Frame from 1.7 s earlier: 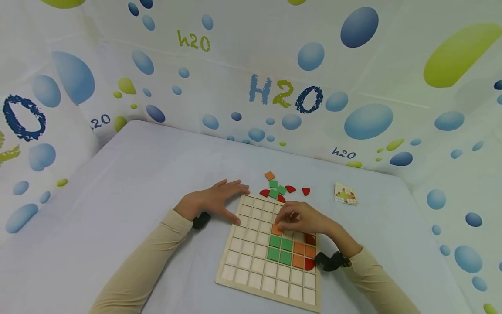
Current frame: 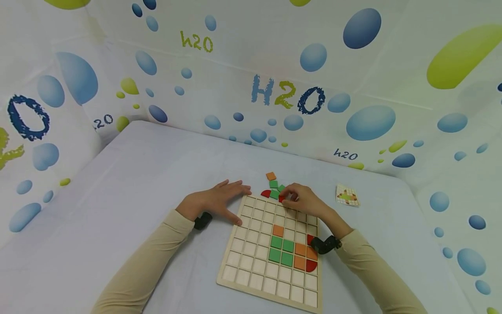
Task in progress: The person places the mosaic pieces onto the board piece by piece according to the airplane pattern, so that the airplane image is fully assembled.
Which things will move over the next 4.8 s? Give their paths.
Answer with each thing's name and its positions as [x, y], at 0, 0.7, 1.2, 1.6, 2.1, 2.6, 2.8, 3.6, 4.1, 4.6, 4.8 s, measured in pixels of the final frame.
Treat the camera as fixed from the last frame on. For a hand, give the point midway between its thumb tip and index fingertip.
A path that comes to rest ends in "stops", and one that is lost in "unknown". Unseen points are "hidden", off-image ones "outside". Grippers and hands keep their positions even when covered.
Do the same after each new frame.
red quarter-circle mosaic piece: [282, 199] [281, 197] [281, 198] [281, 197] [279, 208] [279, 220] stops
right hand: [275, 200] [274, 199] [275, 197] [276, 196] [272, 205] [273, 216] [272, 218] [271, 215] [268, 201] [270, 188] [271, 183]

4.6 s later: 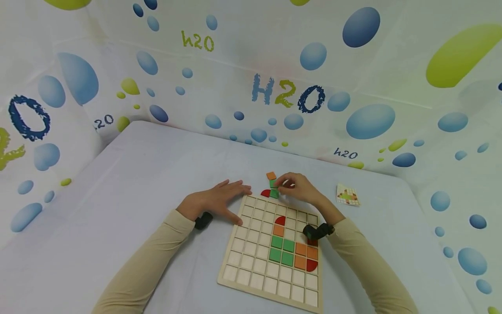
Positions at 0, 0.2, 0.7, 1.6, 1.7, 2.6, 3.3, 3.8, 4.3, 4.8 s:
orange square mosaic piece: [271, 176] [271, 176] [271, 177] [278, 185] [279, 185] [282, 191] [286, 202] [288, 208] [289, 215] [287, 224]
right hand: [271, 187] [272, 182] [267, 180] [272, 185] [272, 185] [275, 190] [278, 203] [280, 208] [280, 216] [278, 224]

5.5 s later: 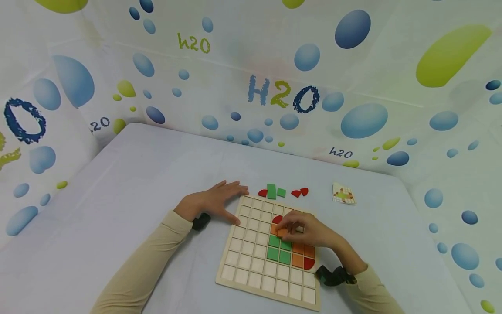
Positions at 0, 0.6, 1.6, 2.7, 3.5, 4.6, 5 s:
orange square mosaic piece: [282, 233] [280, 243] [274, 264] [271, 267] [271, 268] [275, 273] [275, 273]
right hand: [274, 233] [271, 244] [266, 267] [262, 268] [263, 267] [275, 218] [277, 206]

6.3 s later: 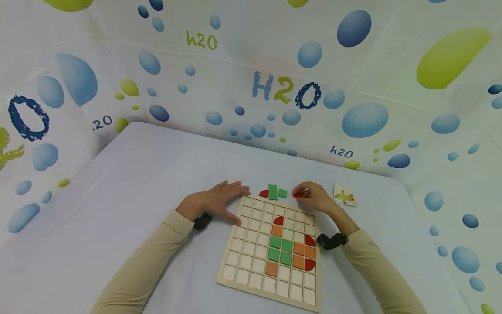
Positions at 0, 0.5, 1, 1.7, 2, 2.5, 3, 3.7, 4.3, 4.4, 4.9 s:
red quarter-circle mosaic piece: [298, 194] [296, 199] [294, 203] [284, 210] [280, 217] [275, 226] [272, 241] [272, 261] [272, 266] stops
right hand: [290, 197] [288, 201] [285, 204] [276, 212] [272, 217] [268, 228] [264, 245] [264, 264] [263, 268] stops

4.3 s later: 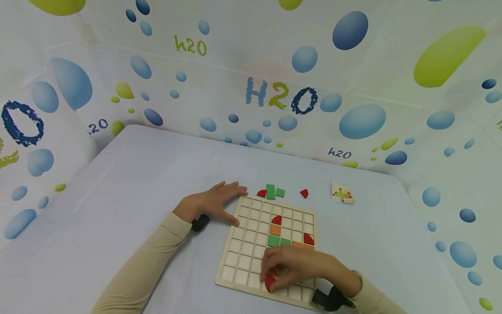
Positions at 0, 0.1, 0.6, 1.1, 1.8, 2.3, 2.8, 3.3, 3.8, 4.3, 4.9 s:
right hand: [260, 286] [260, 286] [260, 289] [261, 279] [266, 241] [272, 223] [277, 210] [278, 200] [275, 200] [276, 200] [277, 203]

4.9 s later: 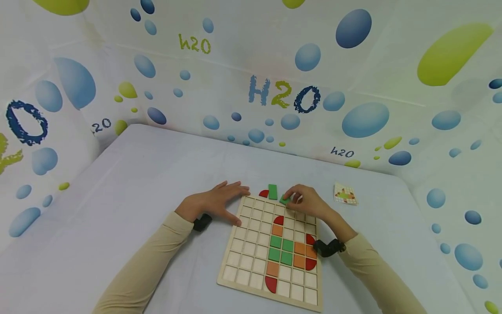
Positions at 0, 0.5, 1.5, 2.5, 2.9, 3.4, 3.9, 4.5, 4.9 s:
green square mosaic piece: [285, 201] [281, 208] [270, 230] [266, 239] stops
right hand: [280, 203] [275, 209] [266, 232] [259, 242] [259, 232] [264, 219] [270, 208] [270, 203] [275, 202]

